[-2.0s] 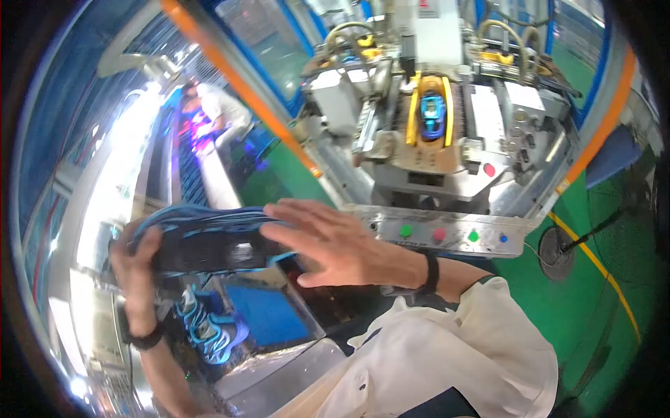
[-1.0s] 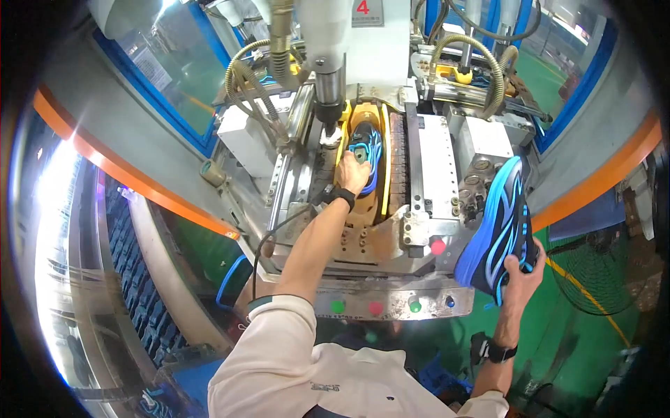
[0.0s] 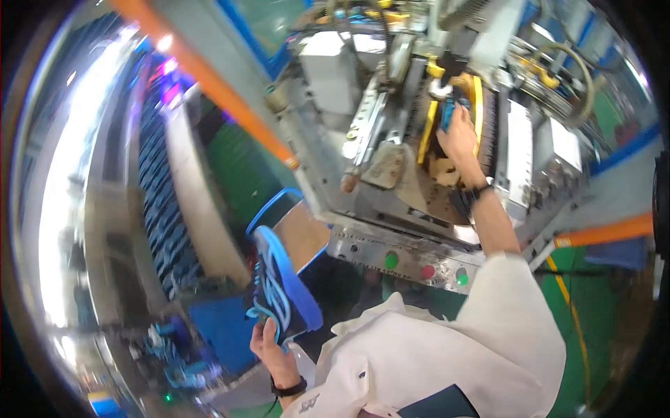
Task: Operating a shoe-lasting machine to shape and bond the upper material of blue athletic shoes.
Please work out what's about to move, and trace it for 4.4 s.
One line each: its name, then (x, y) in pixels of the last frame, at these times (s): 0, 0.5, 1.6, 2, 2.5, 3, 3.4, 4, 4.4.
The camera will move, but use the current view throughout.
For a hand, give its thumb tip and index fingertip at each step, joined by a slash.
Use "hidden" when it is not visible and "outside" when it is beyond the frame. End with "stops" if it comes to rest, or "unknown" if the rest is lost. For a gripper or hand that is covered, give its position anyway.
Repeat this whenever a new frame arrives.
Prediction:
blue and black athletic shoe: (283, 284) (328, 352) (301, 414) (286, 416) outside hidden hidden hidden hidden
blue and black athletic shoe: (448, 115) (453, 129) (453, 129) hidden hidden hidden hidden hidden hidden
blue and black athletic shoe: (188, 371) (188, 371) (188, 371) (188, 371) (188, 367) (185, 366) (188, 383) (412, 306) (560, 245)
left hand: (268, 322)/(268, 319) (328, 367)/(328, 362) outside outside/(300, 417) outside (280, 390)/(284, 378) (259, 399)/(259, 378) (375, 327)/(376, 296) (485, 161)/(471, 155)
right hand: (445, 127)/(460, 102) (380, 242)/(377, 238) (381, 226)/(381, 217) (188, 348)/(172, 330) (193, 379)/(167, 342) (195, 370)/(169, 353) (212, 385)/(185, 371) (425, 333)/(452, 290) (560, 277)/(581, 254)

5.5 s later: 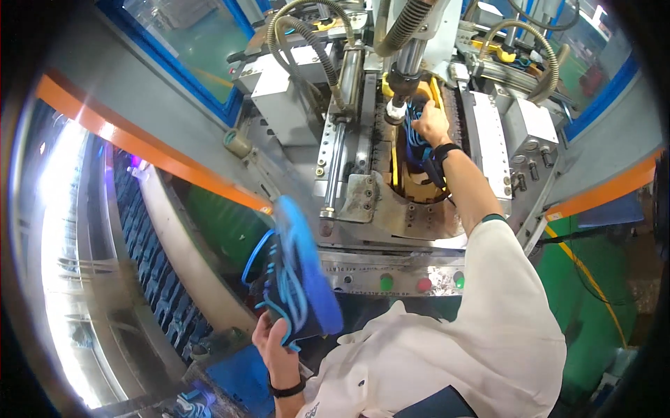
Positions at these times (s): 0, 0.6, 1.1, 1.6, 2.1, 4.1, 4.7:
blue and black athletic shoe: (298, 274) (327, 328) (341, 351) (326, 411) outside hidden hidden
blue and black athletic shoe: (194, 403) (194, 403) (194, 403) (194, 403) (194, 403) (530, 234) (569, 195)
blue and black athletic shoe: hidden hidden hidden hidden hidden (481, 156) (425, 130)
left hand: (277, 321)/(276, 310) (296, 360)/(295, 357) (321, 379)/(315, 374) (339, 407)/(337, 401) outside (444, 193)/(427, 177) (419, 133)/(415, 136)
right hand: (416, 121)/(430, 106) (369, 276)/(367, 269) (362, 274)/(358, 270) (362, 254)/(359, 247) (176, 369)/(154, 365) (527, 254)/(542, 225) (576, 216)/(589, 201)

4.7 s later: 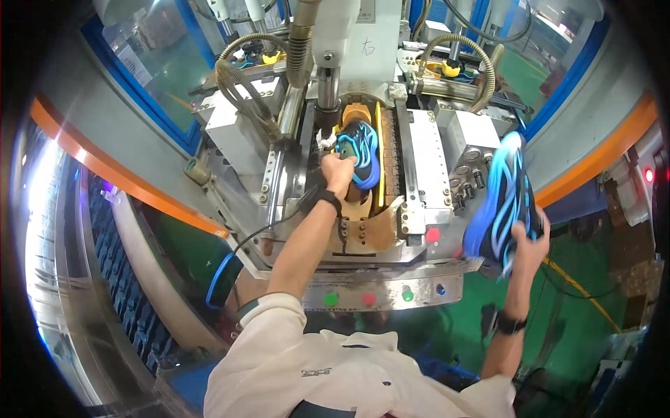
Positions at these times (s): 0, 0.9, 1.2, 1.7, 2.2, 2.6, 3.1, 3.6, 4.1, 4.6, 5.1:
blue and black athletic shoe: (505, 204) (355, 159) (346, 169) (346, 169) (346, 169) (346, 169) (346, 169) hidden hidden hidden hidden
blue and black athletic shoe: (359, 154) (202, 323) (236, 323) (248, 325) (258, 345) (268, 381) outside outside outside hidden hidden
left hand: (353, 157)/(350, 160) (208, 363)/(208, 356) (226, 357)/(227, 349) (237, 359)/(238, 352) (246, 370)/(244, 359) (277, 382)/(271, 374) outside outside outside outside outside
right hand: (517, 225)/(535, 207) (356, 151)/(370, 132) (312, 288)/(309, 276) (310, 250)/(311, 239) (316, 36)/(343, 4) (345, 152)/(335, 115) unknown

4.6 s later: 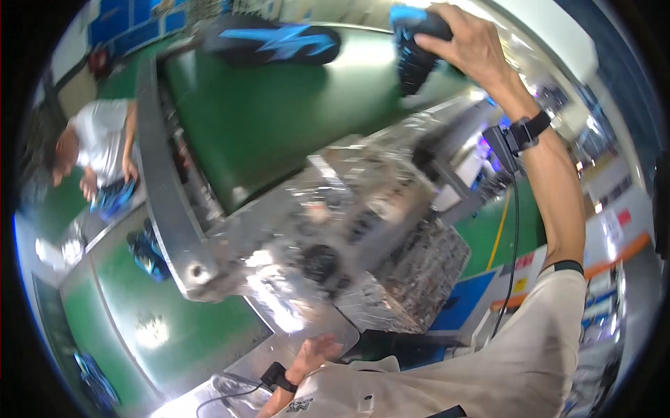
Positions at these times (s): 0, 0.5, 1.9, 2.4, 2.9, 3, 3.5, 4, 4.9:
blue and black athletic shoe: (419, 47) (519, 330) outside (507, 386) (518, 386) (518, 386) (518, 386) (518, 386) hidden
blue and black athletic shoe: hidden hidden (528, 388) (511, 361) (481, 355) (476, 358) (449, 373) (443, 371) (271, 323)
left hand: (328, 348)/(328, 331) (501, 335)/(508, 316) (516, 381)/(513, 380) (503, 359)/(501, 354) (467, 369)/(474, 355) (462, 371)/(470, 357) (445, 381)/(440, 378) (438, 373)/(432, 369) (260, 327)/(255, 329)
right hand: (426, 38)/(431, 11) (573, 279)/(567, 270) outside (516, 381)/(521, 385) (461, 370)/(463, 367) (449, 371)/(451, 367) (448, 368)/(452, 366) (446, 368)/(448, 365) (522, 251)/(527, 242)

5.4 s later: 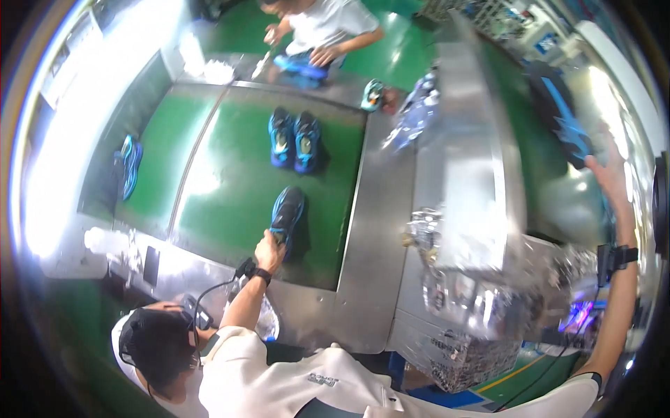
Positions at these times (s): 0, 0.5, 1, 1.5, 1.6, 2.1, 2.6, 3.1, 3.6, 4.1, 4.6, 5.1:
blue and black athletic shoe: hidden hidden hidden hidden hidden outside outside outside outside outside (335, 233) (320, 144)
blue and black athletic shoe: (286, 216) (285, 211) (185, 302) stops
blue and black athletic shoe: (560, 113) (563, 142) (599, 184) outside outside outside outside outside outside outside hidden hidden
left hand: (282, 245)/(270, 237) (274, 249)/(262, 240) (335, 285)/(334, 264) outside/(527, 401) outside outside outside outside outside (361, 394)/(357, 386) (316, 217)/(308, 218) (315, 168)/(305, 159)
right hand: (592, 159)/(601, 123) (563, 143)/(581, 116) (593, 177)/(602, 145) unknown

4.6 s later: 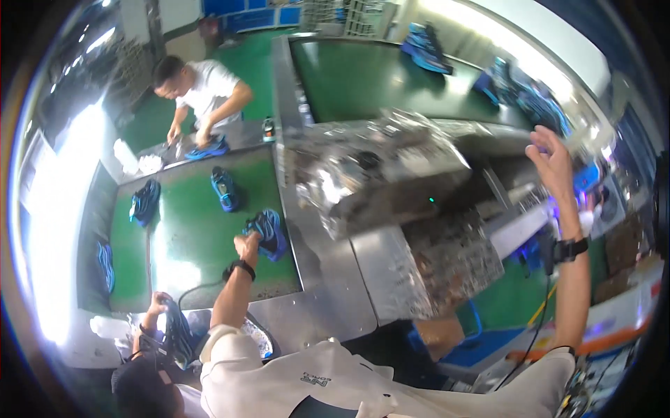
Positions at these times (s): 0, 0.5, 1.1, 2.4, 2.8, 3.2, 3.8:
blue and black athletic shoe: (266, 233) (239, 180) (243, 176) hidden hidden hidden hidden
blue and black athletic shoe: hidden hidden hidden outside outside outside (497, 383)
blue and black athletic shoe: (426, 49) (433, 43) (413, 69) hidden hidden outside outside
left hand: (258, 235)/(254, 240) (249, 203)/(239, 200) (318, 271)/(321, 270) outside outside outside (477, 382)/(474, 373)
right hand: (531, 148)/(538, 127) (443, 67)/(454, 58) (412, 66)/(425, 47) unknown

